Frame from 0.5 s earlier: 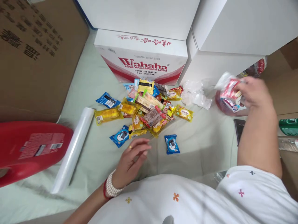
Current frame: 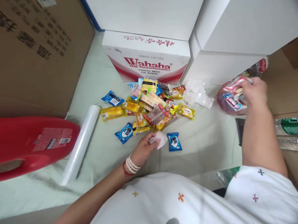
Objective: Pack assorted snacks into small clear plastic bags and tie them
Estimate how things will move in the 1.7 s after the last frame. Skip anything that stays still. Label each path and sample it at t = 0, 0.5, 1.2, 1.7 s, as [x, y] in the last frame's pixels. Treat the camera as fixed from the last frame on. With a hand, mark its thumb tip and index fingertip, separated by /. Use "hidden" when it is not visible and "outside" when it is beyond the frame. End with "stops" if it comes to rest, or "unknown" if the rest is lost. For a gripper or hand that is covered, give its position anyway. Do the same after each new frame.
small clear plastic bag: [160, 139] [153, 147] [150, 144] [148, 149]
left hand: [161, 141]/[159, 139] [148, 145]/[149, 144] [130, 152]/[129, 151] [138, 153]/[137, 150]

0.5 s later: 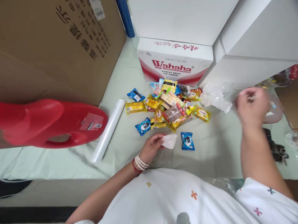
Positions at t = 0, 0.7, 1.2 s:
left hand: [166, 138]/[166, 138] [151, 142]/[149, 141] [158, 143]/[156, 141]
right hand: [241, 96]/[237, 96] [178, 146]/[179, 145] [165, 145]/[167, 145]

